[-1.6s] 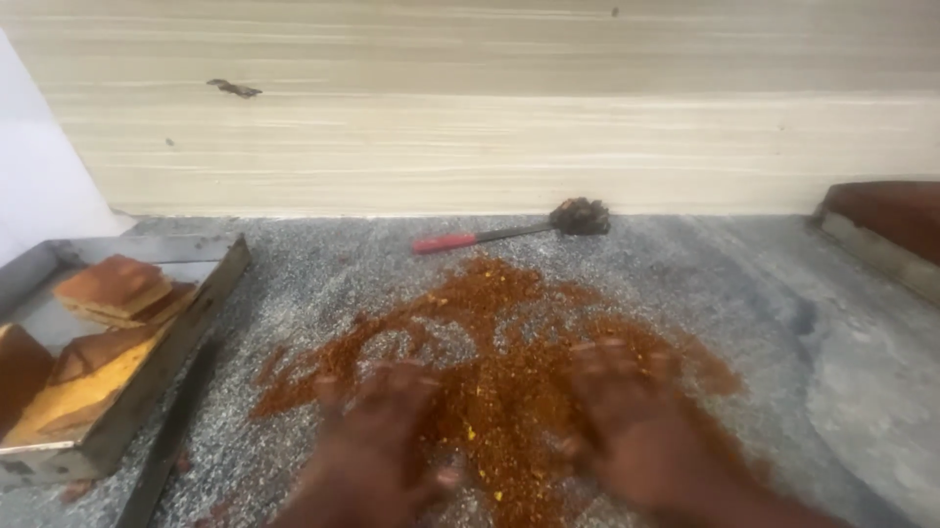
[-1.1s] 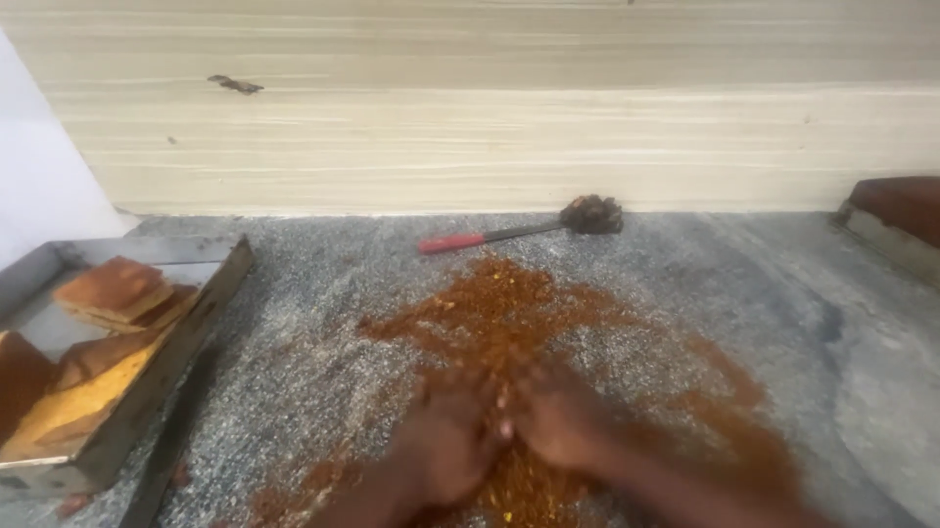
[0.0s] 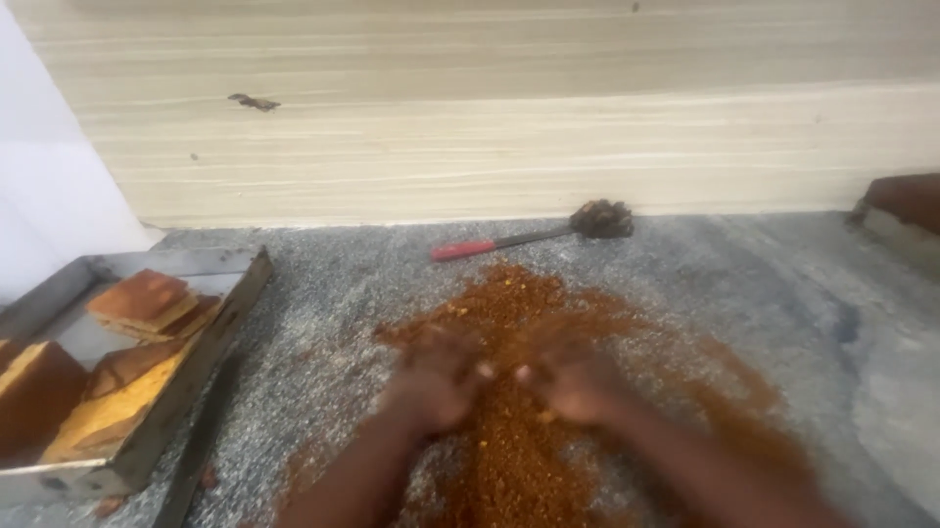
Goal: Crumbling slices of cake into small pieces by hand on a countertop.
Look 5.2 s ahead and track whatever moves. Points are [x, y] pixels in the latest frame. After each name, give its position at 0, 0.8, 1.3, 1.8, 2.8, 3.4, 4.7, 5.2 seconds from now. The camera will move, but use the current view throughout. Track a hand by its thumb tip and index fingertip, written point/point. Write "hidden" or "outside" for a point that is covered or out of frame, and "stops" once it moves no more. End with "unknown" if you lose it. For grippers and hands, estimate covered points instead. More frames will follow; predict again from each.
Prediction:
pile of brown cake crumbs: [511, 374] [505, 364] [512, 366] [510, 369] [512, 416] [517, 407] [513, 382] [513, 381]
left hand: [495, 372]/[475, 347] [484, 429]/[485, 372] [489, 407]/[475, 364] [496, 378]/[475, 335] [456, 516]/[450, 442] [477, 491]/[474, 422] [430, 502]/[405, 425] [494, 356]/[483, 340]
right hand: [527, 368]/[534, 337] [532, 446]/[519, 388] [519, 422]/[514, 364] [530, 390]/[527, 338] [622, 495]/[610, 421] [603, 471]/[602, 397] [636, 481]/[636, 399] [507, 366]/[516, 326]

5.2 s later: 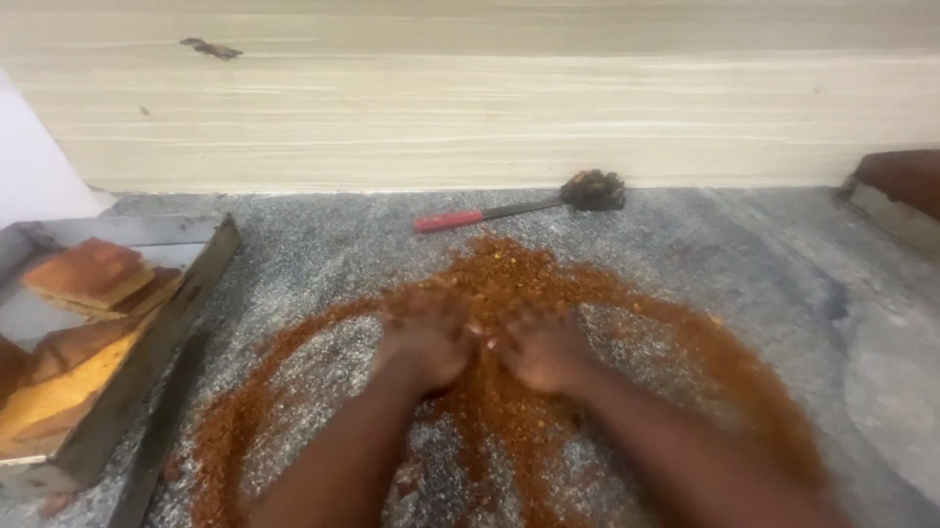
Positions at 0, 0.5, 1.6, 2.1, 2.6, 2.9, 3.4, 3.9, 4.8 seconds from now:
pile of brown cake crumbs: [495, 352] [499, 374] [493, 345] [500, 412] [481, 333] [484, 328] [486, 347] [489, 371] [498, 367]
left hand: [477, 326]/[465, 309] outside/[492, 444] [501, 395]/[479, 350] outside/[466, 476] [514, 405]/[480, 346] [504, 325]/[472, 293] [508, 390]/[465, 347] [476, 497]/[450, 415] [348, 413]/[306, 357]
right hand: [490, 337]/[499, 295] [557, 527]/[550, 430] [501, 386]/[508, 338] outside/[561, 481] [500, 409]/[488, 340] [491, 346]/[488, 295] [498, 391]/[504, 333] [513, 436]/[534, 358] [712, 382]/[723, 363]

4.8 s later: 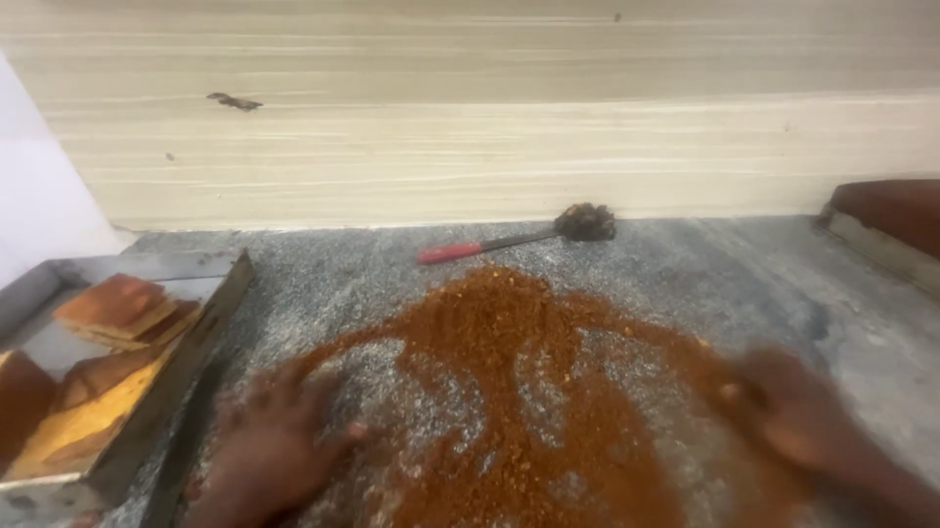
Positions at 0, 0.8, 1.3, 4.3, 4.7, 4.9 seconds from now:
pile of brown cake crumbs: [507, 381] [502, 371] [512, 424] [503, 437] [520, 446] [520, 435]
long knife with wooden handle: [173, 477] [173, 477] [173, 477] hidden [305, 397] [401, 387]
left hand: [368, 425]/[329, 374] [492, 306]/[483, 304] [492, 463]/[467, 436] unknown
right hand: [707, 391]/[718, 375] [498, 314]/[497, 292] [552, 445]/[544, 396] outside [668, 399]/[691, 375] [659, 359]/[680, 367]

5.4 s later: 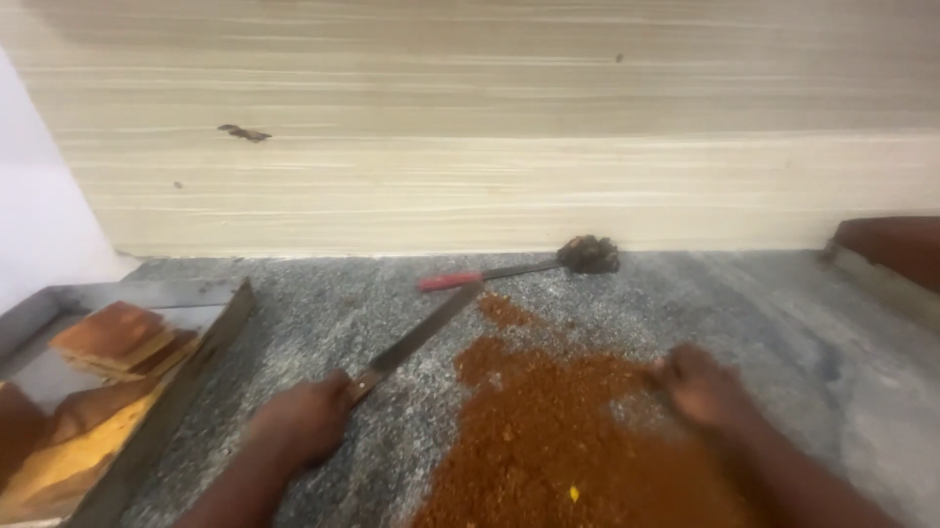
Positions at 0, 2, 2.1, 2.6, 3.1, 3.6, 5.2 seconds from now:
pile of brown cake crumbs: [551, 440] [523, 509] [522, 510] [530, 517] [576, 507] [557, 456] [547, 498]
long knife with wooden handle: [389, 359] hidden [296, 458] [233, 488] stops
right hand: [647, 368]/[671, 378] outside/[558, 516] outside/[568, 509] outside/[631, 485] [583, 399]/[606, 368] [542, 315]/[548, 321] unknown

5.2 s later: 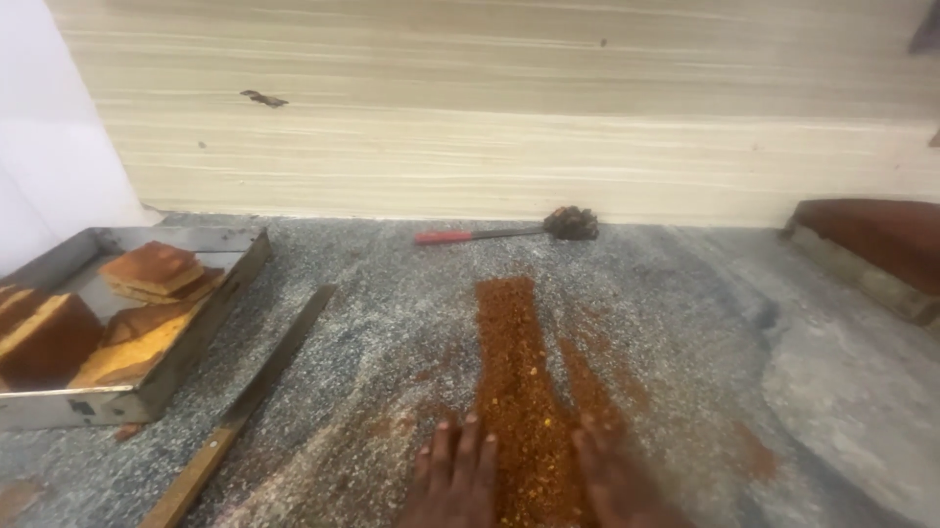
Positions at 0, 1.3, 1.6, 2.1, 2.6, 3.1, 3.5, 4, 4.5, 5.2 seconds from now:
pile of brown cake crumbs: [521, 411] [536, 388] [532, 389] [523, 386] [541, 426] [524, 333] [536, 349] [524, 378] [524, 398] [515, 390]
left hand: [533, 521]/[480, 432] [533, 262]/[518, 262] [547, 315]/[514, 302] [561, 451]/[506, 388] outside/[522, 503] [525, 331]/[490, 296] [523, 264]/[508, 259] [480, 423]/[476, 391] [487, 403]/[484, 356] [461, 341]/[439, 313]

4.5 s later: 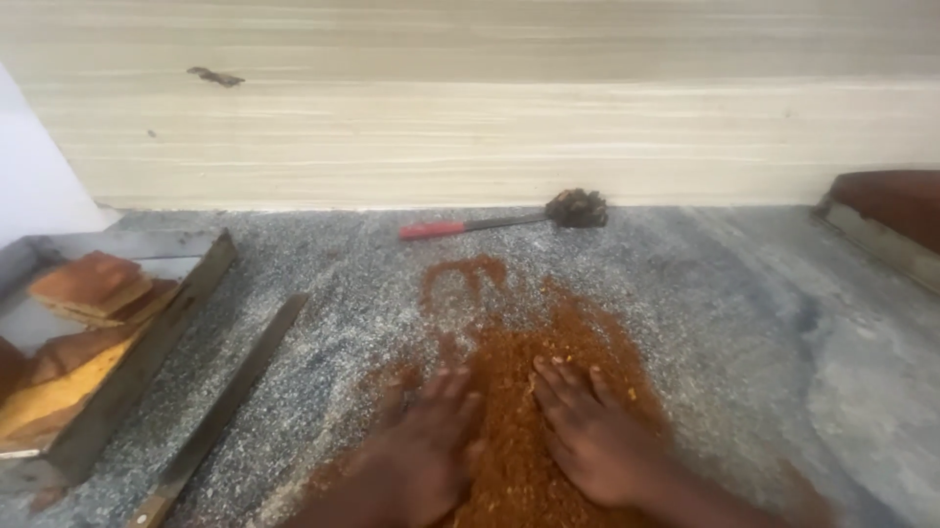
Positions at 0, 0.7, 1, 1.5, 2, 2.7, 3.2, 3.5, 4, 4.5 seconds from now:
pile of brown cake crumbs: [521, 425] [511, 417] [513, 425] [525, 441] [505, 433] [514, 418] [514, 424] [530, 397] [517, 449] [491, 445]
left hand: [477, 438]/[474, 376] [444, 364]/[420, 326] [503, 423]/[480, 366] [516, 354]/[500, 357] [415, 357]/[404, 321] [477, 325]/[446, 291] [483, 388]/[469, 334] [483, 296]/[452, 259] [518, 421]/[479, 372] [387, 462]/[357, 405]

